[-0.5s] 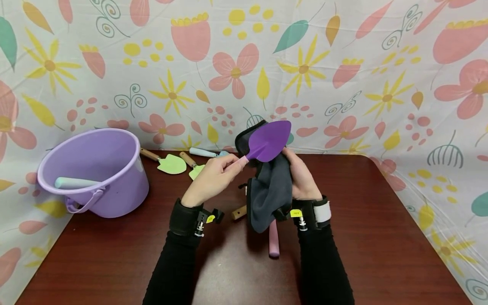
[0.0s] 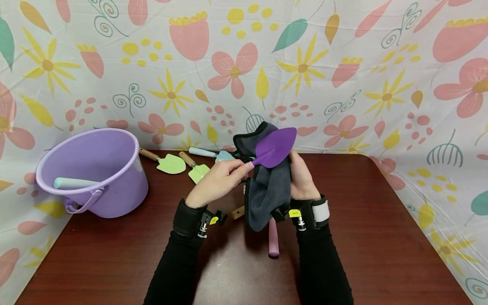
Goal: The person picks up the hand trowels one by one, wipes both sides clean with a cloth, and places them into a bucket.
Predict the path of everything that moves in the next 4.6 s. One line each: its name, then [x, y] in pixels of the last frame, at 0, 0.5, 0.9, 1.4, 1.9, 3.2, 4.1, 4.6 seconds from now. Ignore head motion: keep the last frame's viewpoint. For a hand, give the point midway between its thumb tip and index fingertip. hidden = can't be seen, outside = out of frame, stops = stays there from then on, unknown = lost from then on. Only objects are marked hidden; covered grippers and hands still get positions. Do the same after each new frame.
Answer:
pointed purple trowel with pink handle: [258, 160] [259, 164] [251, 162] [241, 149] [248, 149] [241, 151] [253, 155] [253, 159]
dark gray cloth: [272, 175] [276, 175] [287, 167] [284, 167] [264, 176] [287, 165] [262, 176] [269, 175]
left hand: [256, 174] [253, 176] [248, 173] [240, 163] [246, 162] [242, 163] [249, 167] [245, 173]

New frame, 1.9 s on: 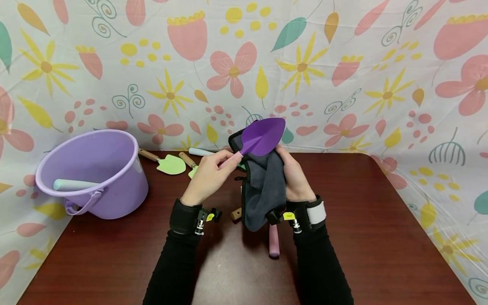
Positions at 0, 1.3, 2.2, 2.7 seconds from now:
pointed purple trowel with pink handle: [247, 149] [241, 151] [252, 155] [252, 159]
dark gray cloth: [263, 176] [287, 165] [262, 176] [268, 175]
left hand: [245, 162] [241, 163] [249, 167] [244, 173]
right hand: [278, 146] [311, 135] [282, 146] [291, 142]

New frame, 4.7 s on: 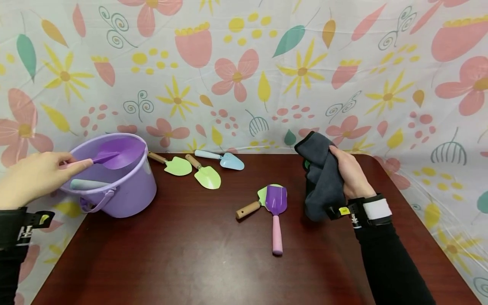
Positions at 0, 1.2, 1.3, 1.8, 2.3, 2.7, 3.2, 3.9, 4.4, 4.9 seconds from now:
pointed purple trowel with pink handle: [99, 159] [111, 175] [113, 176] hidden hidden hidden hidden [85, 185] stops
dark gray cloth: [321, 175] [322, 195] [321, 195] [318, 198] [317, 199] [317, 198] [317, 198] [317, 198] [317, 198] [312, 196]
left hand: [91, 171] [107, 181] [110, 182] [116, 185] [119, 182] [120, 170] [140, 167] [181, 176] [233, 205] [275, 221]
right hand: [338, 145] [330, 168] [329, 169] [324, 173] [323, 174] [329, 171] [333, 170] [329, 175] [322, 179] [319, 182]

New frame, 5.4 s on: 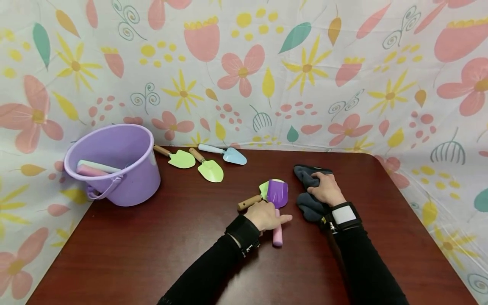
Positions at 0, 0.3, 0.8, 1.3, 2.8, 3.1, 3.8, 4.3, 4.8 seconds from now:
square purple scoop with pink handle: [278, 209] [276, 210] [272, 203] [257, 165] [245, 160] [251, 157] [253, 158] [250, 160] [259, 161]
dark gray cloth: [311, 194] [308, 196] [313, 186] [307, 160] [267, 166] [274, 164] [282, 163] [266, 165] [272, 167]
left hand: [288, 221] [285, 221] [276, 208] [258, 174] [254, 165] [256, 164] [256, 165] [259, 163] [266, 166]
right hand: [317, 181] [315, 181] [325, 163] [319, 139] [270, 156] [279, 153] [288, 147] [269, 155] [275, 154]

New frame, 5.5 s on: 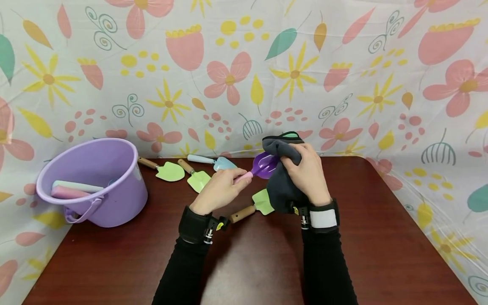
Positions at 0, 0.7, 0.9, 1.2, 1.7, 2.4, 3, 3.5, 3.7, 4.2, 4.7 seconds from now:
square purple scoop with pink handle: [254, 172] [243, 162] [240, 162] [233, 163] [246, 161] [243, 156] [252, 159] [251, 163] [250, 165] [249, 165] [245, 158]
dark gray cloth: [284, 171] [270, 170] [263, 172] [259, 176] [276, 171] [276, 171] [266, 178] [274, 174] [279, 172] [291, 169] [286, 169]
left hand: [258, 180] [248, 168] [247, 166] [246, 166] [250, 166] [248, 165] [254, 170] [250, 176] [249, 178] [249, 177] [247, 169]
right hand: [291, 151] [272, 158] [264, 163] [258, 166] [281, 153] [292, 142] [279, 147] [290, 147] [296, 146] [311, 144] [303, 144]

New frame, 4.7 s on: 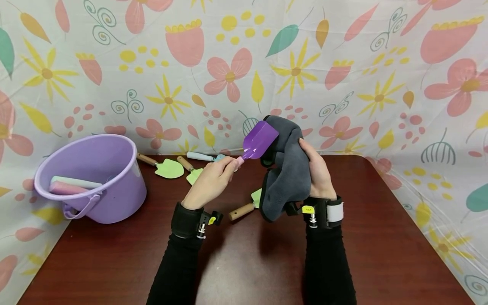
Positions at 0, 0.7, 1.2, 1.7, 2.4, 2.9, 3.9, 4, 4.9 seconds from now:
square purple scoop with pink handle: [246, 156] [244, 146] [248, 153] [249, 158] [246, 159] [241, 151] [242, 172] [236, 175] [109, 154]
dark gray cloth: [286, 167] [267, 177] [273, 176] [283, 172] [290, 168] [273, 172] [299, 172] [303, 171] [335, 179]
left hand: [247, 167] [247, 158] [252, 163] [252, 168] [248, 169] [245, 160] [244, 182] [236, 184] [110, 164]
right hand: [304, 143] [283, 152] [293, 152] [299, 145] [309, 137] [291, 140] [321, 146] [328, 147] [356, 145]

